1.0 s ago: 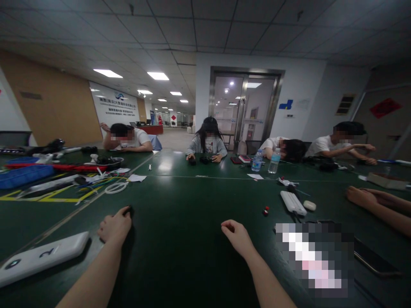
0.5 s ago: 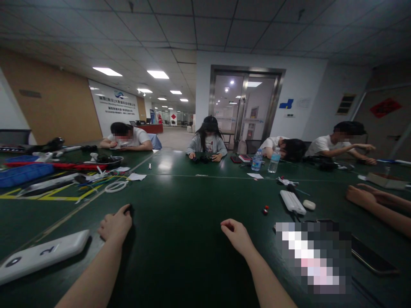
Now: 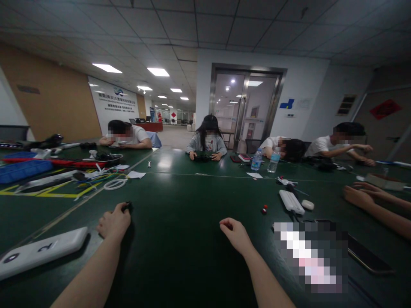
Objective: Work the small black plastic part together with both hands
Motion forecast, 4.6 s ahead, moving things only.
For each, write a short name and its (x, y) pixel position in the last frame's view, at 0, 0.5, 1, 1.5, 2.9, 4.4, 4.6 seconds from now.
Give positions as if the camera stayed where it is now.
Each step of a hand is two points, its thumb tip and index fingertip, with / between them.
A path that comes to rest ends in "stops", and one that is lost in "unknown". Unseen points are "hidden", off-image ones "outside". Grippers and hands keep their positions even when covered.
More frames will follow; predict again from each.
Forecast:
small black plastic part: (127, 206) (127, 206) (128, 207) (127, 206) (124, 207) (126, 207) (150, 208)
left hand: (126, 207)/(124, 205) (126, 207)/(122, 204) (127, 207)/(125, 205) (127, 207)/(123, 204) (128, 208)/(117, 212) (129, 209)/(119, 210) (151, 211)/(148, 208)

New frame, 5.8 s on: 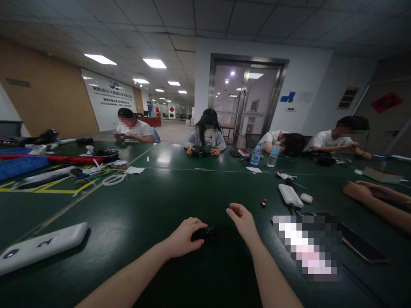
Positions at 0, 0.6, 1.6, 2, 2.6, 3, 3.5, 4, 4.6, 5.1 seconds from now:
small black plastic part: (203, 234) (203, 232) (203, 232) (203, 232) (201, 232) (200, 232) (200, 233) (203, 230) (129, 202) (127, 202)
left hand: (202, 242)/(209, 228) (201, 241)/(208, 227) (201, 242)/(208, 227) (201, 242)/(208, 228) (202, 240)/(205, 226) (201, 241)/(205, 233) (201, 242)/(207, 235) (200, 242)/(210, 235) (129, 202)/(125, 200) (130, 204)/(121, 204)
right hand: (228, 209)/(229, 205) (229, 210)/(229, 205) (229, 214)/(230, 210) (227, 214)/(226, 208) (208, 237)/(206, 232) (208, 239)/(206, 235) (210, 236)/(203, 234) (211, 236)/(209, 230) (221, 221)/(218, 220) (221, 222)/(219, 220)

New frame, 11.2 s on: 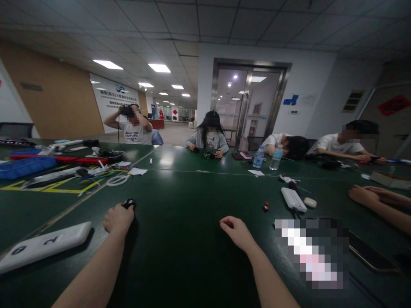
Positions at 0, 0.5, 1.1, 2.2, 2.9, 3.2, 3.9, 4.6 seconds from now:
small black plastic part: (129, 204) (188, 222) (204, 233) (204, 232) (204, 232) (204, 232) (203, 230) (202, 234)
left hand: (132, 205)/(123, 205) (185, 226)/(189, 216) (204, 242)/(210, 230) (203, 243)/(208, 228) (201, 240)/(208, 225) (201, 240)/(208, 225) (200, 240)/(205, 221) (201, 241)/(207, 233)
right hand: (222, 225)/(219, 224) (215, 231)/(214, 222) (220, 224)/(219, 219) (231, 217)/(230, 211) (229, 216)/(230, 213) (229, 218)/(230, 214) (217, 226)/(217, 221) (208, 241)/(205, 235)

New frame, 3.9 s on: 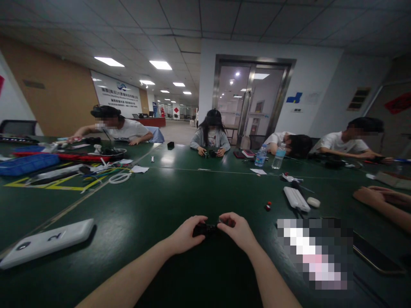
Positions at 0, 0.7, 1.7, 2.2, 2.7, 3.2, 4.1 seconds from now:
small black plastic part: (205, 228) (204, 233) (135, 201) stops
left hand: (202, 239)/(207, 219) (203, 239)/(209, 231) (134, 202)/(132, 198) (133, 202)/(132, 198) (134, 202)/(130, 196) stops
right hand: (219, 225)/(219, 219) (210, 240)/(207, 233) (228, 221)/(225, 218) stops

